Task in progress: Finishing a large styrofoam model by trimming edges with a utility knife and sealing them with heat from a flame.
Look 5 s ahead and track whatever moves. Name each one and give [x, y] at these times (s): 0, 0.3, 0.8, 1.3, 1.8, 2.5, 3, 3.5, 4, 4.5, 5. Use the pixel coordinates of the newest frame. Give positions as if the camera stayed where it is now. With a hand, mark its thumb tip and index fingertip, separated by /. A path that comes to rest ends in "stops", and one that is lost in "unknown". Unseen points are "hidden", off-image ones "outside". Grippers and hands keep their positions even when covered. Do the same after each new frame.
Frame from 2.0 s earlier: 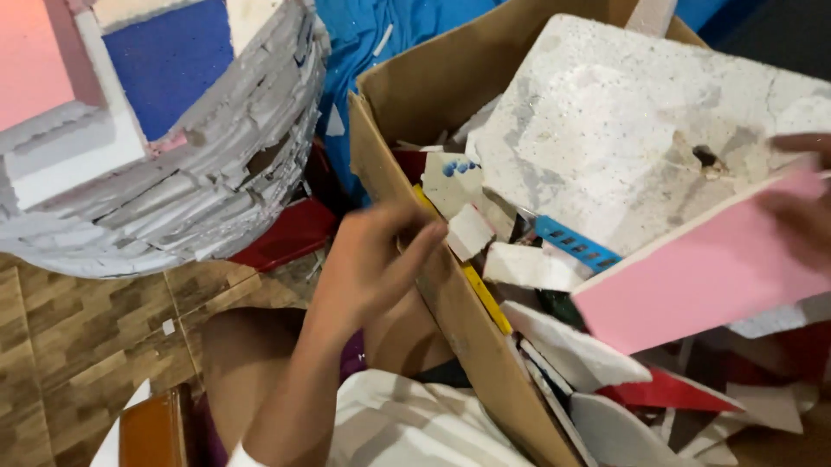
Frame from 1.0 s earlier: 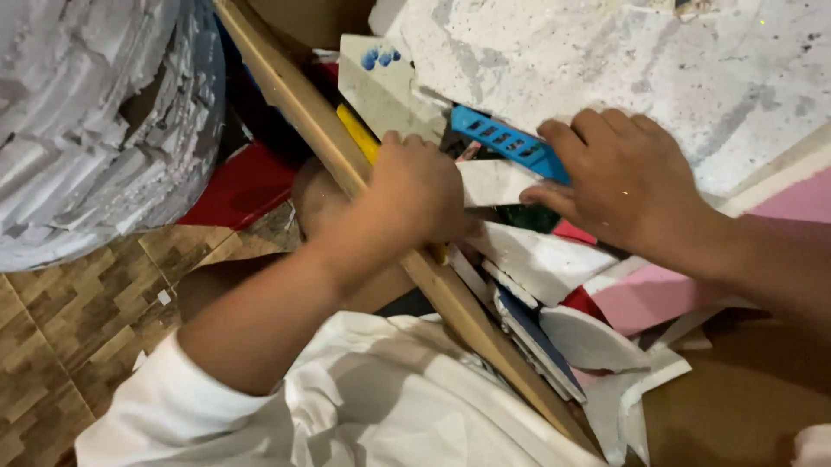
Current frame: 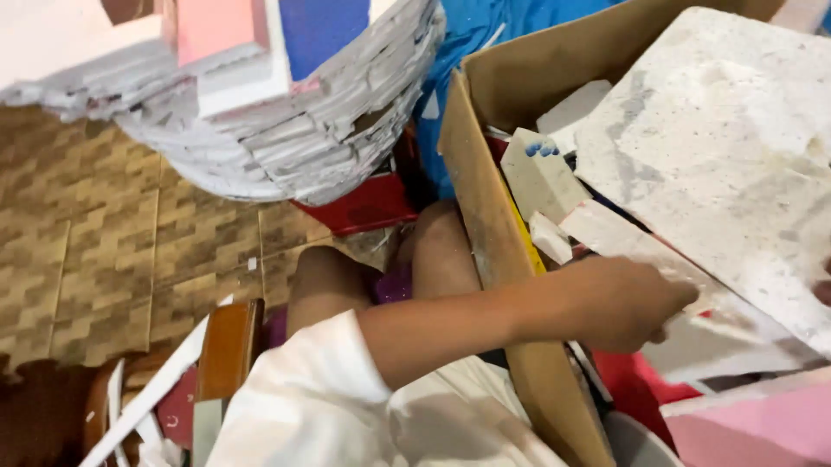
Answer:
blue utility knife: hidden hidden outside [795, 194] [797, 180] [748, 193] [718, 210] [728, 252] outside [638, 115] [448, 65]
white foam piece: [708, 340] [439, 105] [610, 157] [739, 126] [766, 133] [741, 128] [736, 107] [635, 89] [765, 171] [599, 175] [349, 80]
left hand: [651, 332]/[655, 314] [419, 171]/[404, 141] [589, 118]/[588, 95] [736, 106]/[730, 89] [771, 130]/[765, 122] [765, 114]/[732, 116] [736, 89]/[724, 102] [594, 41]/[597, 56] [768, 100]/[776, 130] [590, 151]/[590, 118] [279, 83]/[254, 66]
right hand: [811, 256]/[815, 264] [624, 180]/[613, 172] outside [806, 216]/outside [808, 214]/outside [757, 232]/[766, 183] [733, 248]/[739, 210] [747, 299]/[753, 262] outside [789, 218]/[775, 202] [402, 102]/[404, 91]

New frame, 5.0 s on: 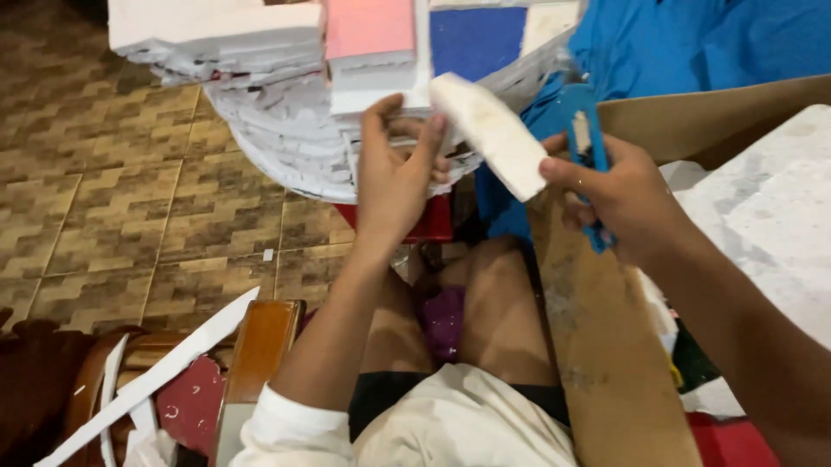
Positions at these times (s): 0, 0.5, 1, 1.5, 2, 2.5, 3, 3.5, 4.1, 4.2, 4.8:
blue utility knife: [586, 145] [535, 73] [608, 32] [570, 60] [509, 85] [464, 105] [469, 89] [468, 72] [466, 67] [463, 66] [511, 32]
white foam piece: [491, 136] [447, 95] [512, 53] [491, 54] [460, 77] [430, 99] [428, 89] [425, 75] [425, 76] [424, 80] [434, 66]
left hand: [439, 128]/[405, 102] [394, 108]/[379, 88] [394, 76]/[383, 18] [389, 60]/[391, 20] [386, 59]/[392, 15] [389, 62]/[389, 17] [390, 62]/[392, 20] [385, 60]/[390, 16] [392, 60]/[388, 13] [391, 60]/[383, 10] [432, 117]/[439, 76]
right hand: [550, 173]/[546, 161] [516, 85]/[507, 82] [580, 42]/[573, 39] [541, 54]/[535, 60] [478, 102]/[483, 86] [433, 129]/[456, 92] [431, 111]/[448, 99] [429, 93]/[446, 85] [425, 86]/[448, 73] [443, 77]/[455, 73] [507, 51]/[485, 15]

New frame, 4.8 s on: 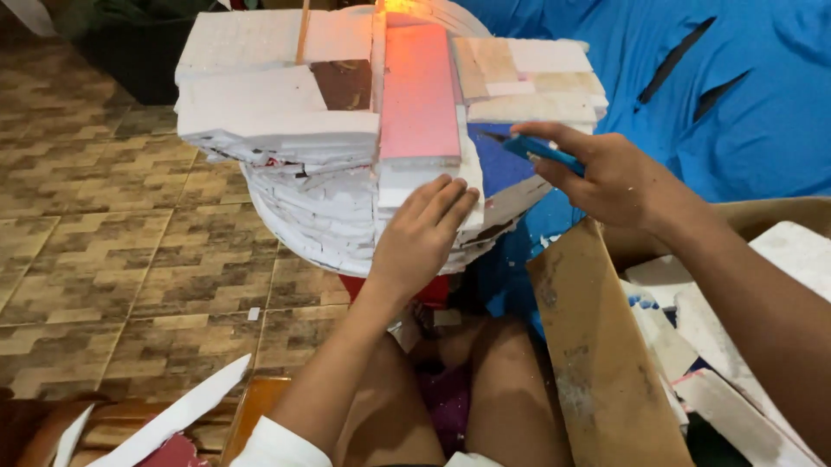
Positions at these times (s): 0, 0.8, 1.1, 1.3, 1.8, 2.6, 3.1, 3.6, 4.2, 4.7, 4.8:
blue utility knife: [543, 152] [492, 167] [505, 167] [514, 169] [554, 174] [549, 200] [771, 294] outside [534, 128] [501, 128] [503, 129]
white foam piece: [470, 175] [468, 193] [471, 185] [472, 186] [470, 186] [501, 212] [707, 312] outside [489, 144] [468, 149] [470, 149]
left hand: [465, 218]/[475, 184] [455, 217]/[468, 184] [453, 217]/[467, 185] [454, 217]/[467, 185] [452, 217]/[467, 187] [507, 285]/[531, 273] [683, 385]/[721, 393] outside [438, 191]/[428, 131] [445, 170]/[447, 129] [446, 169]/[448, 129]
right hand: [539, 169]/[518, 134] [516, 174]/[486, 159] [532, 173]/[496, 162] [541, 177]/[505, 165] [582, 183]/[542, 161] [527, 195]/[534, 218] [730, 293]/[744, 327] outside [501, 155]/[514, 155] [482, 159]/[487, 159] [485, 159]/[489, 159]

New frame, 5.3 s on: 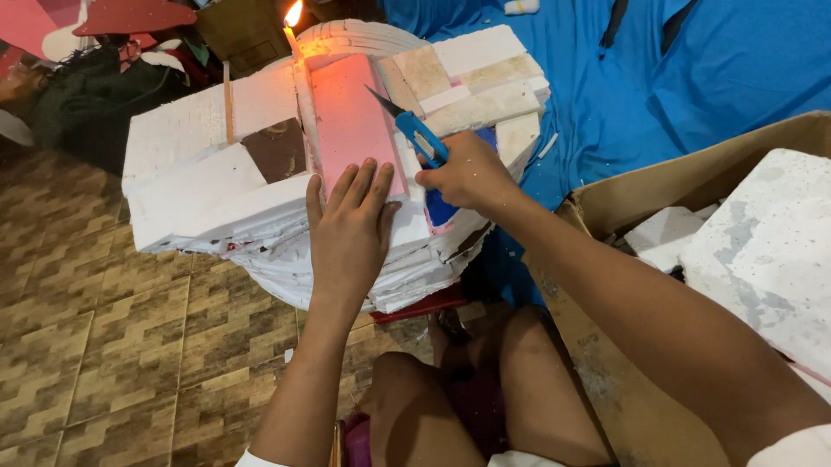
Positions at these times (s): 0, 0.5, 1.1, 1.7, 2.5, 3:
left hand: [397, 201]/[390, 165] [396, 206]/[384, 163] [368, 214]/[366, 166] [423, 241]/[388, 222] [462, 247]/[398, 217] [463, 236]/[399, 216]
right hand: [420, 176]/[429, 182] [417, 192]/[416, 179] [416, 175]/[417, 167] [415, 184]/[426, 167] [424, 183]/[427, 171] [423, 183]/[421, 164]

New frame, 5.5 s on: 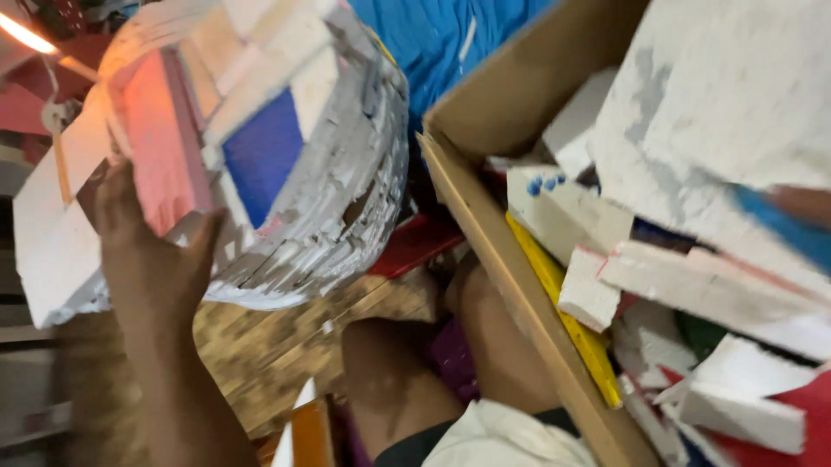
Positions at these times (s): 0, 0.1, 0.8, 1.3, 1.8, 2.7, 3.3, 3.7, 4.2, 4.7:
blue utility knife: hidden [748, 232] [652, 248] stops
white foam piece: hidden hidden hidden [231, 178] [216, 188] [227, 176] hidden hidden hidden hidden
left hand: [215, 218]/[124, 161] [212, 233]/[129, 174] [225, 240]/[164, 177] [218, 246]/[149, 192] [210, 251]/[140, 195] [207, 244]/[153, 187] [197, 334]/[169, 312] [162, 323]/[147, 290] [181, 312]/[146, 286] [182, 310]/[132, 282]

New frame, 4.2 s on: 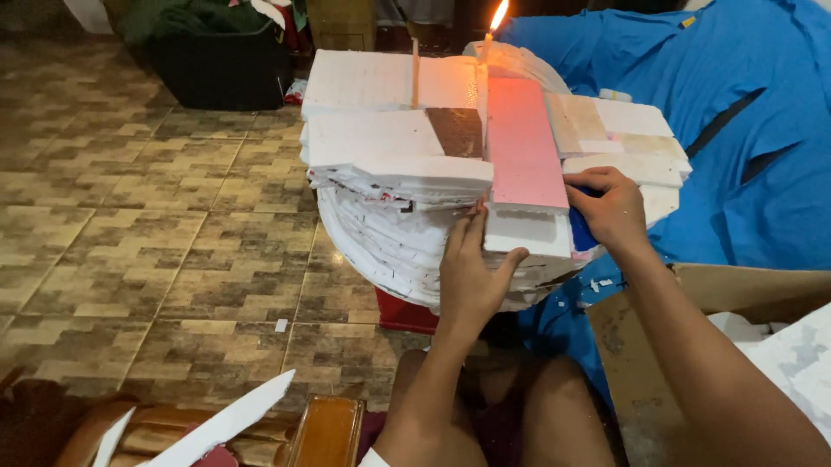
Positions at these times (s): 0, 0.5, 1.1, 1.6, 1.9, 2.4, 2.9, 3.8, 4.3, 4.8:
left hand: [532, 250]/[486, 208] [541, 250]/[484, 198] [535, 247]/[482, 197] [533, 250]/[479, 199] [533, 251]/[482, 199] [533, 255]/[490, 209] [541, 261]/[516, 232] [564, 227]/[555, 169] [532, 198]/[555, 175] [537, 224]/[564, 195]
right hand: [559, 189]/[564, 177] [551, 189]/[554, 181] [547, 189]/[552, 185] [546, 186]/[550, 183] [546, 189]/[550, 173] [563, 190]/[569, 176] [668, 214]/[658, 184] unknown

